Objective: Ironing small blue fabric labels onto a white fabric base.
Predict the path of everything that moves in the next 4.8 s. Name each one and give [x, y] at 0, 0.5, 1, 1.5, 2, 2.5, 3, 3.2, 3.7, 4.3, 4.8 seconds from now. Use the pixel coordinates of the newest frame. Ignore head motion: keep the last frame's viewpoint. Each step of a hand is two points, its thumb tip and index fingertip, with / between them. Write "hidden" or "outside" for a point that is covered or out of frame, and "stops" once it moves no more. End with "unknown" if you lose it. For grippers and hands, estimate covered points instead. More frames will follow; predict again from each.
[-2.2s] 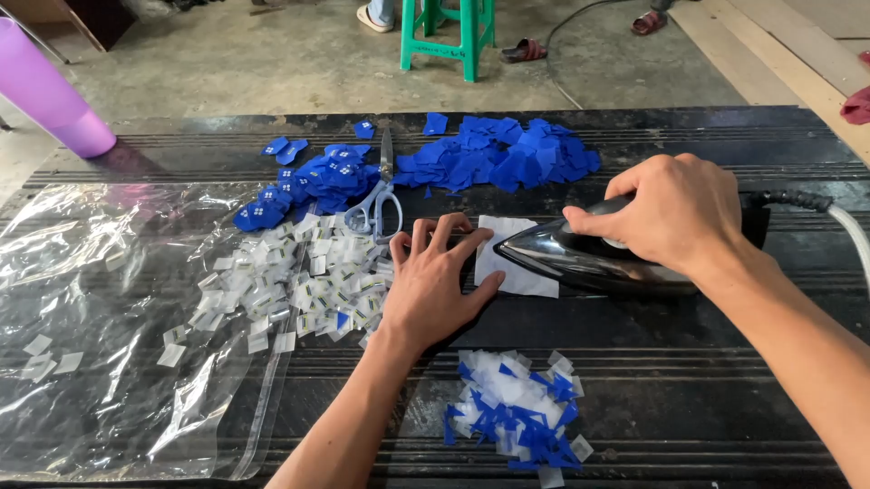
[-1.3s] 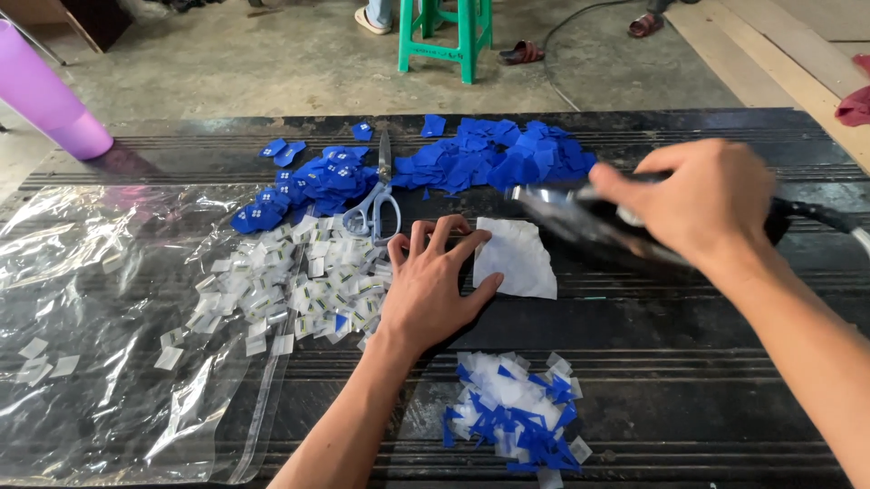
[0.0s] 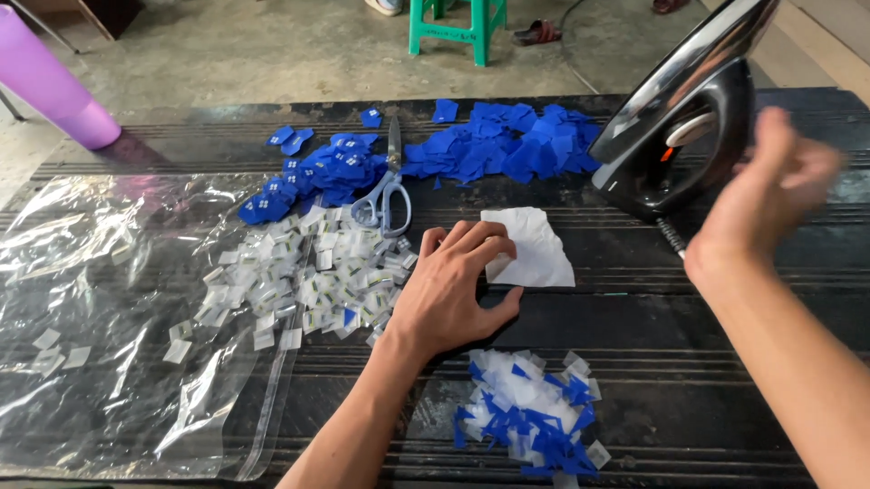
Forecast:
white pressing cloth: [527, 249] [527, 243] [513, 226] [494, 227] [449, 212] [440, 211] stops
small blue fabric piece: hidden hidden [509, 257] [510, 259] [507, 250] [509, 258] [521, 256] [516, 253] [531, 242] [516, 254] [517, 260]
clear transfer film square: hidden hidden [508, 249] [507, 249] [507, 249] [512, 257] [516, 253] [517, 252] [531, 241] [521, 249] [517, 258]
left hand: [520, 290]/[511, 261] [506, 258]/[498, 261] [488, 232]/[481, 238] [497, 239]/[482, 236] [473, 239]/[452, 221] [469, 240]/[434, 215] [514, 251]/[517, 209] [501, 247]/[512, 219] [521, 245]/[519, 233] [500, 238]/[507, 220] [500, 238]/[502, 215]
right hand: [775, 123]/[783, 150] [591, 226]/[601, 231] [539, 253]/[525, 248] [538, 260]/[531, 255] [526, 262]/[515, 256] [521, 255]/[516, 244] [516, 267]/[521, 242] [515, 265]/[519, 240] [522, 250]/[524, 228] [514, 259]/[514, 229] [518, 253]/[514, 240]

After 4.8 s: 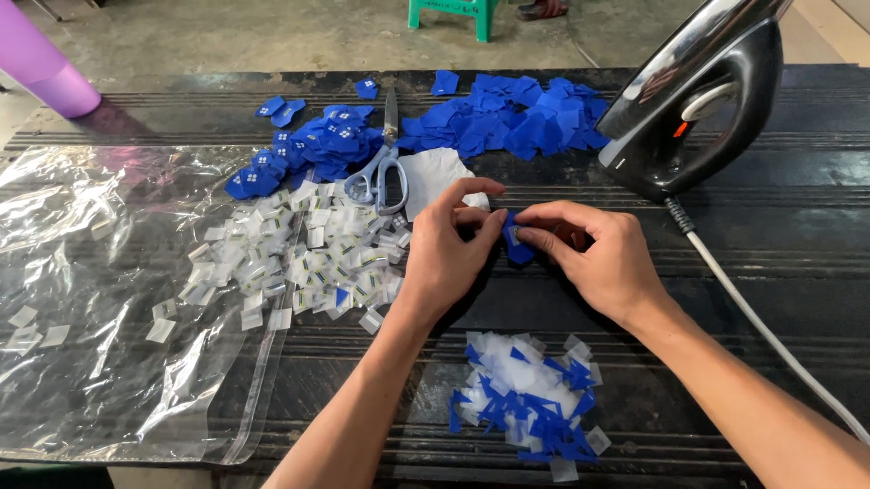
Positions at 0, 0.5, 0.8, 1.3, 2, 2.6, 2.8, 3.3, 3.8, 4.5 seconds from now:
small blue fabric piece: [518, 238] [516, 239] [523, 231] [519, 217] [524, 216] [513, 212] [514, 213] [518, 217] [517, 219] hidden
clear transfer film square: [518, 235] [517, 237] [523, 228] [522, 217] [539, 198] [540, 354] [530, 357] hidden hidden hidden
left hand: [499, 215]/[502, 190] [501, 217]/[501, 192] [509, 205]/[501, 183] [512, 231]/[497, 174] [513, 233]/[501, 178] [503, 220]/[492, 195] [502, 221]/[493, 196] [504, 225]/[491, 185] [508, 227]/[493, 186] [389, 139]/[354, 126]
right hand: [518, 231]/[515, 217] [518, 233]/[516, 221] [524, 226]/[524, 206] [522, 230]/[527, 209] [550, 196]/[542, 193] [544, 359]/[544, 361] [540, 360]/[531, 352] [512, 215]/[528, 158] [527, 209]/[525, 183] [531, 202]/[522, 189]

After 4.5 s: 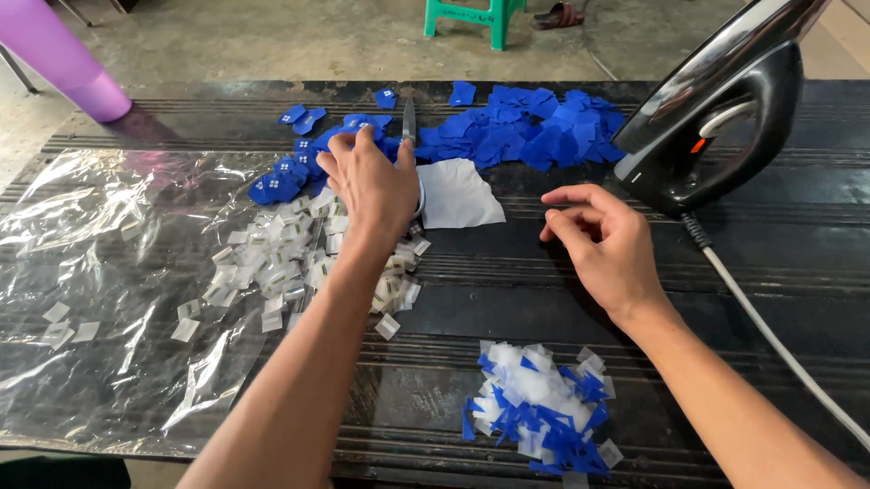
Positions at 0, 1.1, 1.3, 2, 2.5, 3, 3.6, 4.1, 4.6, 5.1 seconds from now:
small blue fabric piece with white logo: hidden hidden hidden [549, 197] [526, 227] [524, 220] hidden hidden hidden hidden
small blue fabric piece: hidden hidden hidden hidden hidden hidden hidden hidden [553, 191] [539, 222]
left hand: [408, 149]/[373, 135] [514, 222]/[504, 204] [514, 222]/[504, 205] [522, 240]/[543, 206] [496, 237]/[517, 220] [520, 230]/[526, 222] [345, 129]/[346, 122] [487, 187]/[499, 173] [501, 219]/[517, 194] [509, 230]/[531, 230]
right hand: [548, 215]/[538, 201] [532, 194]/[539, 162] [528, 193]/[553, 159] [569, 228]/[552, 200] [545, 247]/[529, 245] [541, 240]/[524, 226] [538, 242]/[526, 239] [555, 228]/[553, 201] [548, 220]/[559, 202] [572, 225]/[564, 216]

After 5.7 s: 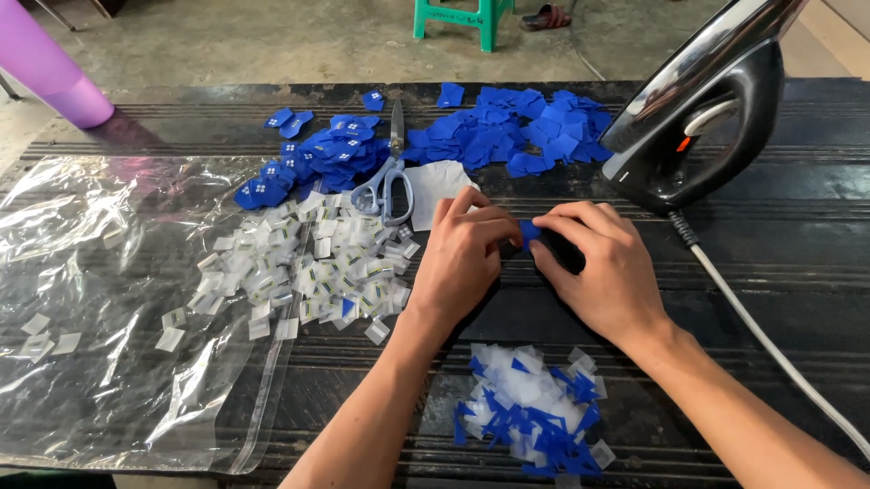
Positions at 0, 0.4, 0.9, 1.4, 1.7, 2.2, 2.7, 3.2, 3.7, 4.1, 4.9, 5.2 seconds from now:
clear transfer film square: hidden hidden hidden [441, 251] [452, 255] [478, 246] [506, 236] [537, 225] [540, 228] [537, 226] [533, 220] [520, 228]
left hand: [492, 240]/[517, 248] [493, 240]/[511, 253] [402, 245]/[403, 242] [455, 267]/[442, 259] [458, 259]/[447, 253] [454, 257]/[457, 240] [451, 263]/[458, 238] [525, 229]/[503, 188] [525, 215]/[506, 194] [532, 232]/[513, 198] [524, 248]/[519, 240] [521, 249]/[519, 240]
right hand: [528, 246]/[537, 226] [531, 244]/[535, 223] [534, 235]/[536, 226] [534, 238]/[538, 229] [530, 245]/[539, 230] [527, 245]/[538, 230] [528, 243]/[537, 229] [546, 225]/[545, 218] [550, 226]/[561, 230] [534, 241]/[545, 240] [537, 230]/[534, 224] [526, 230]/[523, 226]

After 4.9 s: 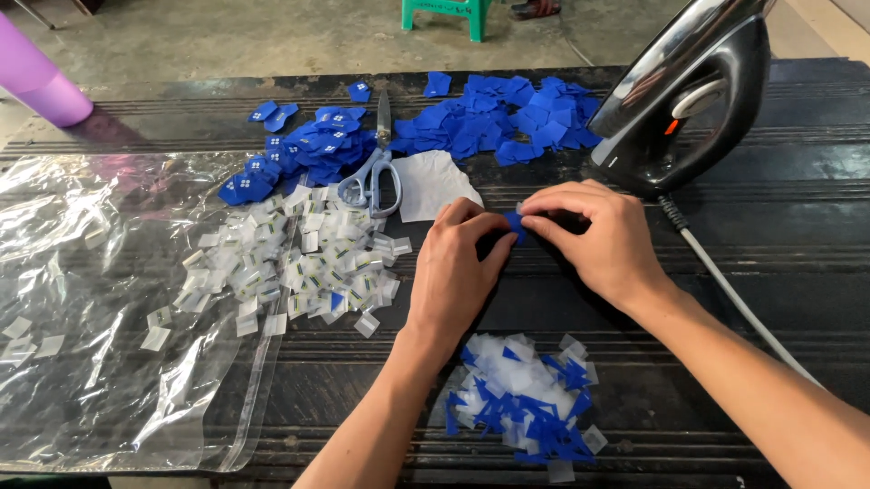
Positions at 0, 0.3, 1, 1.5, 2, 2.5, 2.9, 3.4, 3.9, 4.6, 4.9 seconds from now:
right hand: [525, 218]/[522, 211] [514, 217]/[511, 214] [517, 218]/[515, 194] [516, 217]/[516, 193] [516, 220]/[512, 199] [514, 221]/[510, 200] [515, 218]/[513, 198] [516, 217]/[512, 198] [514, 211]/[509, 194] [513, 217]/[509, 195] [532, 197]/[530, 184]

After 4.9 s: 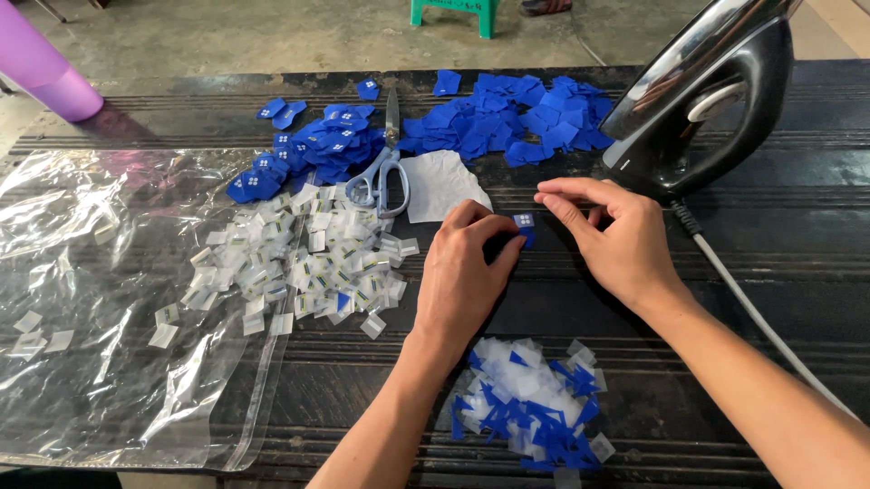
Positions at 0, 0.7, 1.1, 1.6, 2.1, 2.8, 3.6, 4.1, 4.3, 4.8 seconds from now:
white pressing cloth: [443, 185] [443, 185] [443, 180] [490, 168] [542, 226] [537, 231] stops
left hand: [521, 240]/[517, 231] [476, 230]/[470, 179] [466, 215]/[483, 179] [500, 194]/[518, 160] [524, 228]/[516, 190] [527, 249]/[506, 208] [524, 245]/[508, 214] [521, 253]/[509, 213] stops
right hand: [542, 200]/[540, 186] [553, 188]/[547, 184] [554, 191]/[547, 187] [567, 163]/[536, 200] [550, 214]/[557, 210] [532, 239]/[535, 213] [530, 241]/[533, 216] [536, 243]/[538, 219] [539, 234]/[544, 213] [558, 217]/[557, 206]

